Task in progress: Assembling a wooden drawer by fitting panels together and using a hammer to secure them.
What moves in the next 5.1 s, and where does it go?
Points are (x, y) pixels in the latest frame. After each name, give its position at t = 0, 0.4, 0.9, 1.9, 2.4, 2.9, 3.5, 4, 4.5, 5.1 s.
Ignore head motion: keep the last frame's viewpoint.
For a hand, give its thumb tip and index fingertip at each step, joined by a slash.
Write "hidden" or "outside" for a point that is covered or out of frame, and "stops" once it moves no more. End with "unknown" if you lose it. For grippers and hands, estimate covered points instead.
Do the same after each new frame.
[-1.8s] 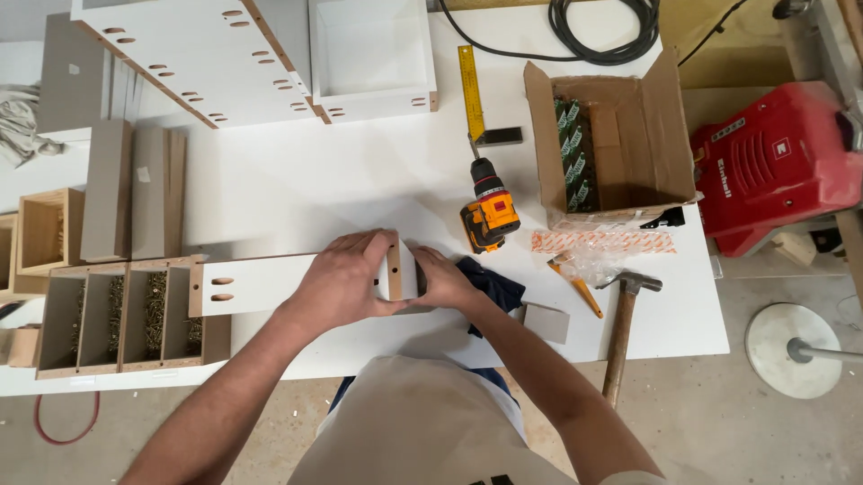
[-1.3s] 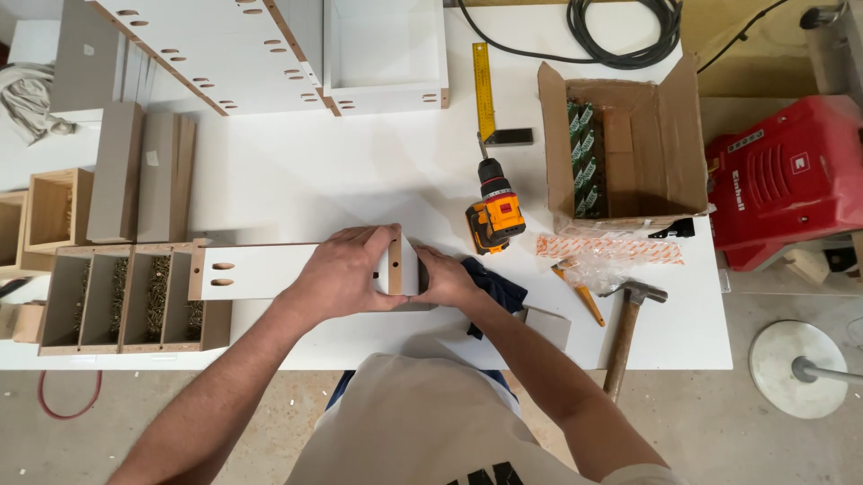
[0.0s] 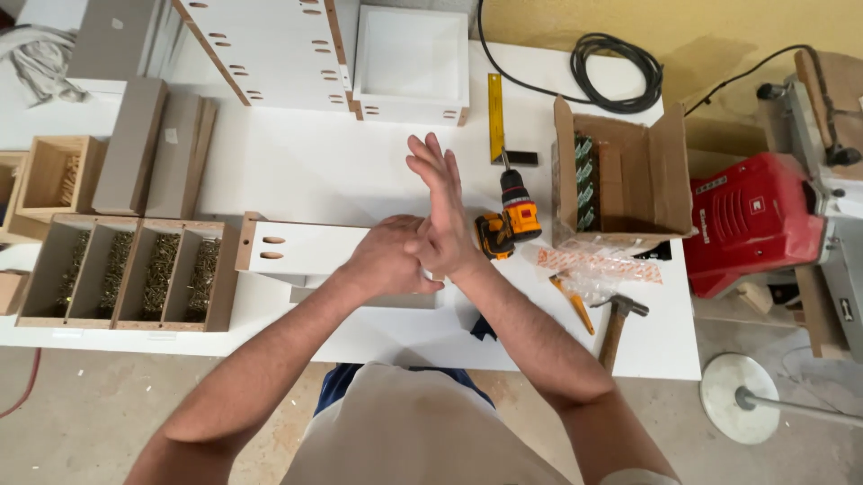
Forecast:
left hand: (440, 281)/(431, 233) (309, 186)/(286, 138) (300, 188)/(289, 153) (299, 201)/(298, 172) (312, 205)/(310, 180) (309, 205)/(305, 187) (438, 269)/(431, 216) (438, 259)/(427, 226) (429, 253)/(420, 232) (447, 285)/(435, 215)
right hand: (409, 252)/(407, 151) (399, 212)/(401, 164) (368, 223)/(385, 166) (358, 240)/(372, 161) (353, 244)/(364, 159) (350, 226)/(364, 153) (410, 284)/(392, 155) (387, 272)/(373, 160) (387, 278)/(361, 163) (484, 284)/(470, 287)

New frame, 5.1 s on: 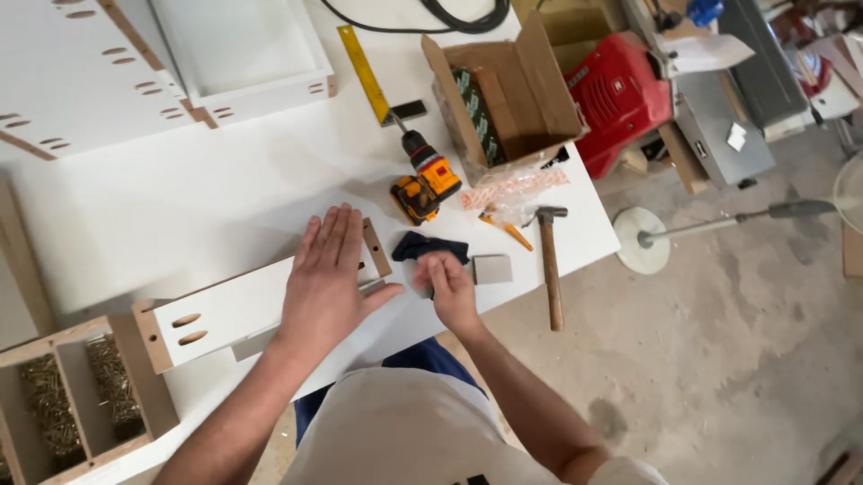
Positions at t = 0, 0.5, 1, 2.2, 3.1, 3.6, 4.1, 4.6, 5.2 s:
white wooden drawer with grey front: (267, 303) (306, 285) stops
claw hammer with wooden handle: (550, 259) (562, 255) (611, 241) (568, 241) (570, 190) (504, 178) (505, 163) (520, 184) (516, 180)
small grey wooden block: (492, 268) (492, 268) (525, 264) (390, 221) (371, 219) (376, 224) (379, 213) (377, 223) (376, 222)
left hand: (404, 281)/(364, 217) (495, 296)/(490, 282) (518, 273)/(525, 263) (405, 238)/(391, 230) (390, 237)/(362, 239) (390, 233)/(371, 241) (399, 226)/(379, 234) stops
right hand: (432, 258)/(420, 265) (547, 256)/(564, 248) (593, 246)/(592, 245) (561, 253)/(553, 246) (549, 202)/(551, 204) (483, 184)/(465, 174) (484, 166)/(479, 161) (491, 183)/(484, 173) (490, 180)/(482, 169)

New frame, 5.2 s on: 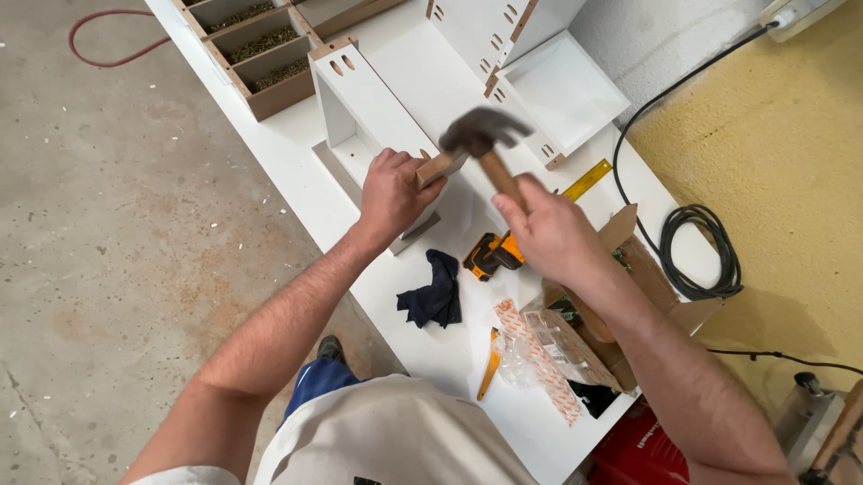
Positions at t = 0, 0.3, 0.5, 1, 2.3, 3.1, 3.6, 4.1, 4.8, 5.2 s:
claw hammer with wooden handle: (512, 197) (518, 195) (526, 186) (513, 202) (518, 205) (490, 203) (395, 71) outside (380, 39) (445, 101)
small grey wooden block: (440, 167) (443, 166) (446, 162) (439, 167) (436, 168) (331, 34) (343, 40) (344, 35) (338, 38) (337, 36)
left hand: (441, 182)/(428, 165) (440, 184)/(429, 169) (441, 184)/(428, 168) (440, 186)/(428, 171) (439, 185)/(427, 170) (338, 58)/(324, 52) (342, 62)/(334, 45) (342, 60)/(334, 45) (342, 59)/(332, 47) (338, 61)/(326, 46)
right hand: (505, 194)/(514, 202) (506, 200)/(517, 207) (513, 192)/(520, 202) (504, 207)/(511, 212) (510, 209)/(518, 226) (483, 201)/(470, 204) (378, 64)/(389, 96) (355, 1)/(375, 31) (362, 26)/(388, 45) (432, 96)/(427, 128)

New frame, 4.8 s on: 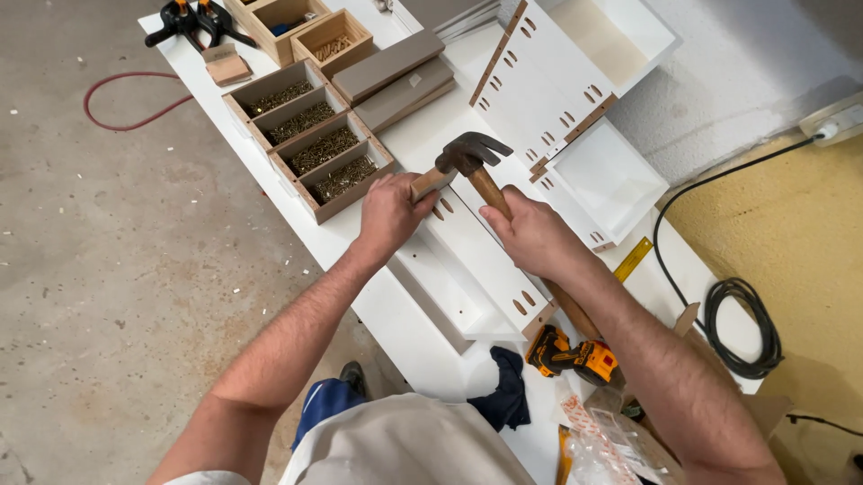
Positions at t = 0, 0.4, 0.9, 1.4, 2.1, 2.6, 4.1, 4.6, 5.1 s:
claw hammer with wooden handle: (504, 216) (595, 301) (689, 430) (696, 452) (649, 368) (648, 362) (656, 383) (689, 365) (555, 285)
small grey wooden block: (430, 182) (436, 187) (551, 322) (575, 329) (560, 326) (567, 334) (561, 335) (514, 263) (436, 180)
left hand: (434, 200)/(424, 190) (432, 205)/(422, 193) (533, 327)/(522, 313) (537, 328)/(555, 311) (536, 326)/(534, 304) (557, 324)/(546, 324) (552, 322)/(539, 325) (505, 263)/(486, 253) (435, 194)/(424, 179)
right hand: (490, 208)/(508, 217) (582, 296)/(574, 322) (680, 423)/(661, 437) (680, 445)/(669, 468) (637, 373)/(641, 377) (639, 363)/(643, 364) (643, 376)/(654, 368) (665, 351)/(667, 395) (538, 273)/(545, 310)

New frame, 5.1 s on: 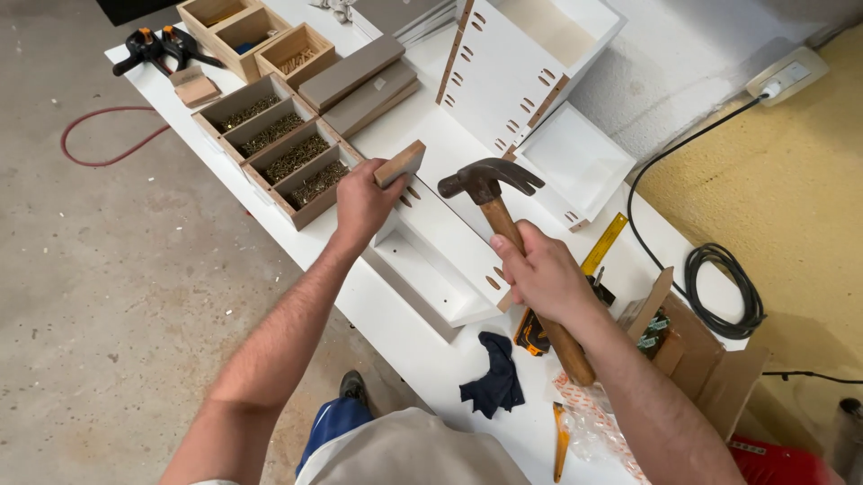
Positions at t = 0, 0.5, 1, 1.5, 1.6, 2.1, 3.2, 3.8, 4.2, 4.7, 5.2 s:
white wooden drawer with grey front: (438, 256) (438, 256) (438, 256) (438, 256) (438, 256) (438, 256) (438, 256) (423, 256) (451, 226) (470, 215) (472, 213)
claw hammer with wooden handle: (515, 245) (461, 189) (450, 198) (508, 402) (517, 438) outside outside stops
small grey wooden block: (401, 164) (405, 171) (395, 186) (391, 167) (385, 168) (491, 374) (528, 471) stops
left hand: (404, 181)/(392, 168) (403, 180)/(392, 170) (404, 181)/(392, 174) (398, 181)/(389, 179) (398, 181)/(387, 176) (524, 402)/(516, 389) (410, 380)/(397, 382) (365, 243)/(391, 203) (401, 202)/(420, 176) (440, 167)/(437, 167) (443, 162)/(439, 167)
right hand: (499, 236)/(509, 271) (443, 183)/(462, 201) (434, 184)/(457, 200) (494, 403)/(489, 404) (507, 437)/(505, 447) outside (565, 481)/(553, 469) (444, 322)/(480, 301) (480, 283)/(506, 270) (519, 248)/(518, 247) (527, 239)/(517, 243)

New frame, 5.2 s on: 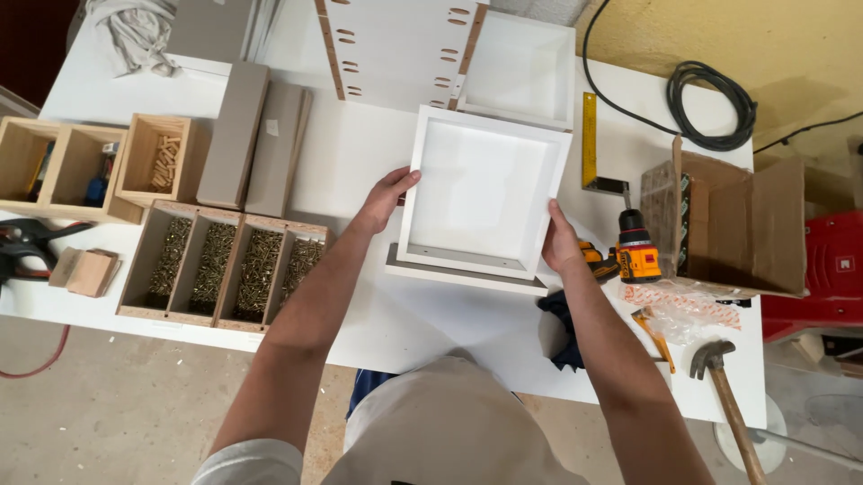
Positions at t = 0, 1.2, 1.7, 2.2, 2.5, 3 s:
white wooden drawer with grey front: (479, 199) (468, 252) (444, 284) (424, 278) stops
left hand: (421, 171)/(411, 170) (420, 276)/(411, 220) (426, 316)/(390, 266) (488, 373)/(475, 383) (580, 348)/(571, 341) (655, 387)/(659, 368)
right hand: (554, 196)/(537, 197) (536, 283)/(548, 243) (535, 329)/(550, 272) (701, 373)/(701, 374) (722, 391)/(742, 386) (729, 392)/(741, 390)

